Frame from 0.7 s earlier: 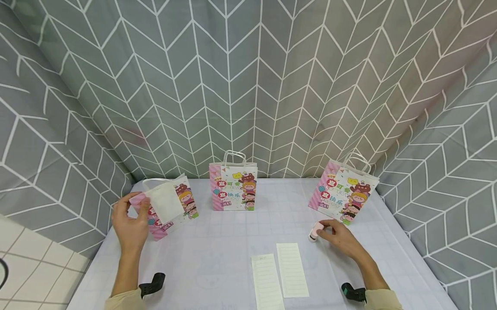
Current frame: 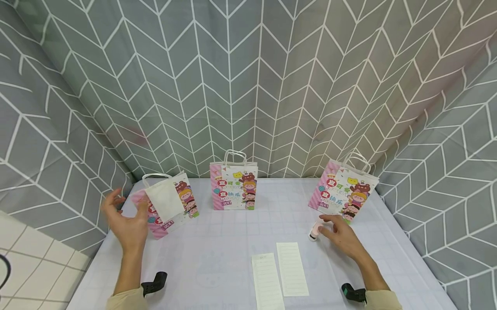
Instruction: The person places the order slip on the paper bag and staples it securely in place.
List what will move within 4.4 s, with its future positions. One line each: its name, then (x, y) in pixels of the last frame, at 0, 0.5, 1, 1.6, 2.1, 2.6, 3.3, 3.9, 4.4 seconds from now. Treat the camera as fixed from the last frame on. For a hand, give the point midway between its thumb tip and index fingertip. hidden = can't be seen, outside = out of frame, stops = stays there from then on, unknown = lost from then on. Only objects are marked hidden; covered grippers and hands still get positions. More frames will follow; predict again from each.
left hand: (125, 195) (135, 197) (188, 206) (232, 237) (254, 254) (257, 255) (255, 263) (252, 265) (249, 267)
right hand: (319, 224) (344, 208) (365, 200) (373, 198) (367, 199) (367, 200) (364, 200) stops

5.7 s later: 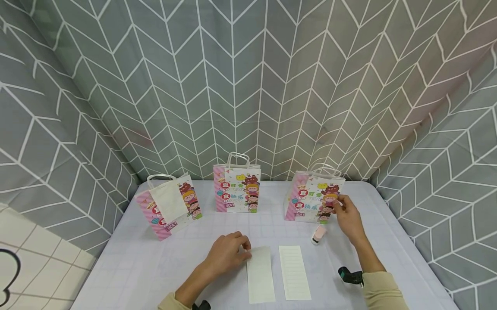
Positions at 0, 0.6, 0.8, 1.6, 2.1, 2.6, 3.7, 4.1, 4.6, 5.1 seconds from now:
pink cartoon paper bag: (315, 198) (302, 204) (297, 207) (280, 213) (274, 214) (266, 216) (257, 224) stops
white order slip: (260, 275) (258, 268) (259, 267) (260, 261) (258, 251) (261, 229) (257, 219) stops
left hand: (248, 257) (249, 250) (250, 249) (251, 245) (251, 238) (249, 226) (247, 210) stops
right hand: (335, 199) (322, 203) (318, 204) (301, 210) (295, 212) (287, 215) (277, 222) (277, 222) (277, 218) (276, 204)

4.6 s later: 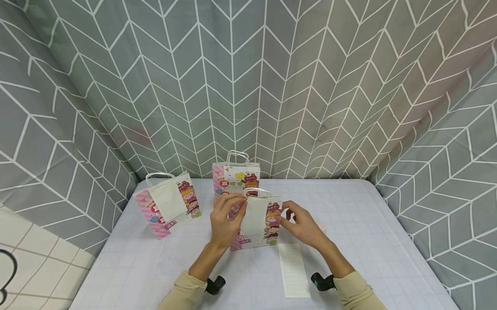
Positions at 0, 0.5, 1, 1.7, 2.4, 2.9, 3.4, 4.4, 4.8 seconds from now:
right hand: (277, 216) (276, 202) (272, 203) (273, 204) (272, 204) (278, 200) (313, 201) (320, 229) (320, 230)

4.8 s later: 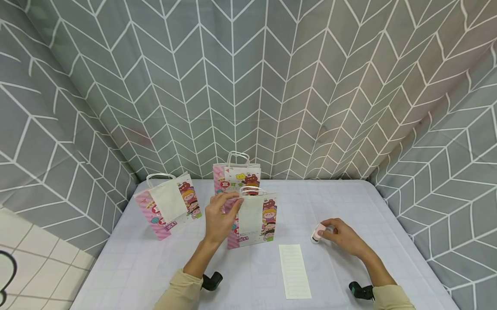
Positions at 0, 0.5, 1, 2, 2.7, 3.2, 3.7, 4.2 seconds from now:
small pink stapler: (318, 232) (318, 232) (312, 221) (279, 176) (253, 187) (253, 189) stops
right hand: (320, 230) (318, 232) (310, 219) (277, 175) (252, 187) (250, 191) stops

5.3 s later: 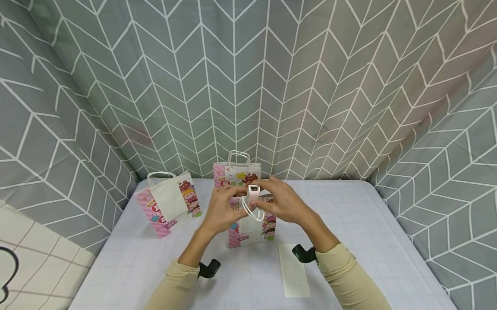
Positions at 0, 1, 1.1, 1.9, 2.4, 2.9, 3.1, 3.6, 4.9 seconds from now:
pink cartoon paper bag: (252, 221) (253, 222) (253, 222) (253, 223) (253, 223) (253, 222) (253, 222) (253, 223) (267, 218)
small pink stapler: (253, 195) (253, 195) (253, 196) (255, 197) (255, 196) (255, 196) (258, 192) (268, 186) (315, 203)
white order slip: (250, 220) (251, 220) (251, 220) (253, 223) (251, 222) (251, 222) (252, 221) (252, 217) (267, 212)
left hand: (250, 201) (250, 202) (251, 203) (251, 206) (251, 204) (250, 202) (247, 202) (235, 205) (244, 213)
right hand: (249, 196) (250, 197) (251, 197) (250, 200) (251, 199) (251, 198) (255, 194) (266, 186) (316, 203)

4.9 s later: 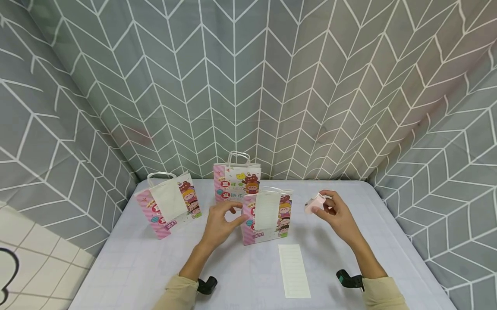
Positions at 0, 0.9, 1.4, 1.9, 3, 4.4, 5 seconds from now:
pink cartoon paper bag: (267, 218) (286, 211) (296, 206) (305, 205) stops
small pink stapler: (315, 203) (321, 232) (327, 238) stops
white order slip: (267, 212) (288, 205) (297, 200) (307, 198) stops
left hand: (244, 214) (267, 207) (276, 201) (286, 199) (230, 185) (218, 179) (223, 188)
right hand: (316, 203) (321, 229) (327, 235) (330, 235) (320, 231) (296, 259) (295, 255)

